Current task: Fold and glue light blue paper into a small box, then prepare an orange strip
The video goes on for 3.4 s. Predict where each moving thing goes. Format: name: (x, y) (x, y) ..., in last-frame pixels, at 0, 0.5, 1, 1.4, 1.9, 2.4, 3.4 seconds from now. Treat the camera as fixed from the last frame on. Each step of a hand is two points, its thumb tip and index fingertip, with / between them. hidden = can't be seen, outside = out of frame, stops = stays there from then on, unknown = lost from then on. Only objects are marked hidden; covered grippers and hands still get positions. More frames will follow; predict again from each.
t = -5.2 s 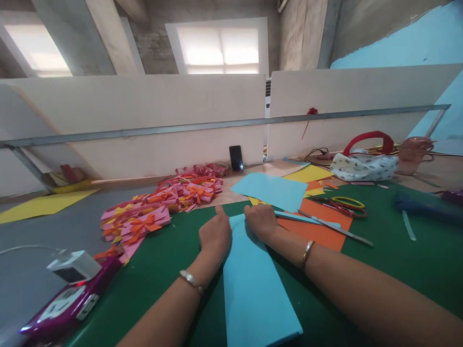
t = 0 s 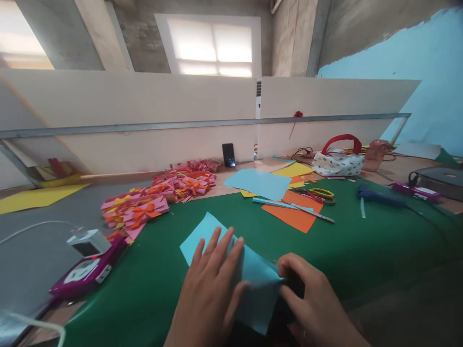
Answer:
light blue paper sheet: (235, 270) (250, 288) (251, 287) (231, 258) (232, 255) (221, 256) (228, 256)
left hand: (239, 281)/(242, 244) (252, 265)/(250, 277) (245, 256)/(247, 272) (222, 230)/(220, 242) (222, 235)/(219, 237) (274, 272)/(282, 258) (199, 318)/(208, 293)
right hand: (285, 285)/(283, 284) (289, 265)/(292, 275) (289, 250)/(291, 264) (270, 222)/(271, 224) (273, 224)/(269, 226) (268, 223)/(266, 224) (268, 224)/(267, 227)

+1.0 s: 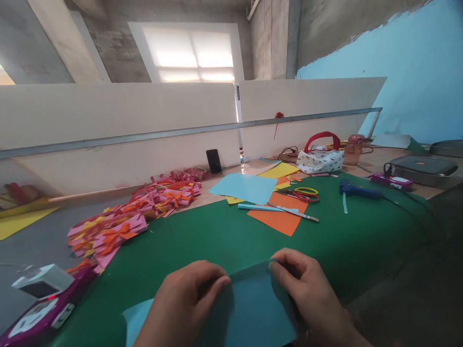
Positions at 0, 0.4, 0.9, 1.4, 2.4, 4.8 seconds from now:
light blue paper sheet: (228, 310) (214, 275) (215, 271) (203, 274) (209, 273) hidden
left hand: (222, 275)/(225, 292) (202, 246)/(200, 259) (202, 251)/(201, 253) (258, 285)/(267, 268) outside/(182, 324) unknown
right hand: (269, 261)/(273, 275) (254, 230)/(256, 231) (257, 231)/(254, 233) (253, 230)/(252, 231) (253, 231)/(253, 234) unknown

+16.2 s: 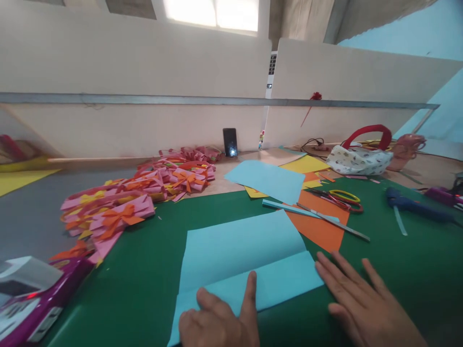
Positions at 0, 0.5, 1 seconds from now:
right hand: (324, 310)/(314, 269) (287, 315)/(274, 272) (294, 306)/(276, 273)

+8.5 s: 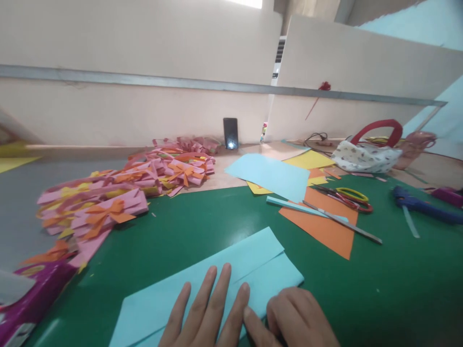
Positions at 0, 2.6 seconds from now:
light blue paper sheet: (213, 287) (214, 305)
right hand: (262, 307)/(274, 334) (258, 332)/(249, 279)

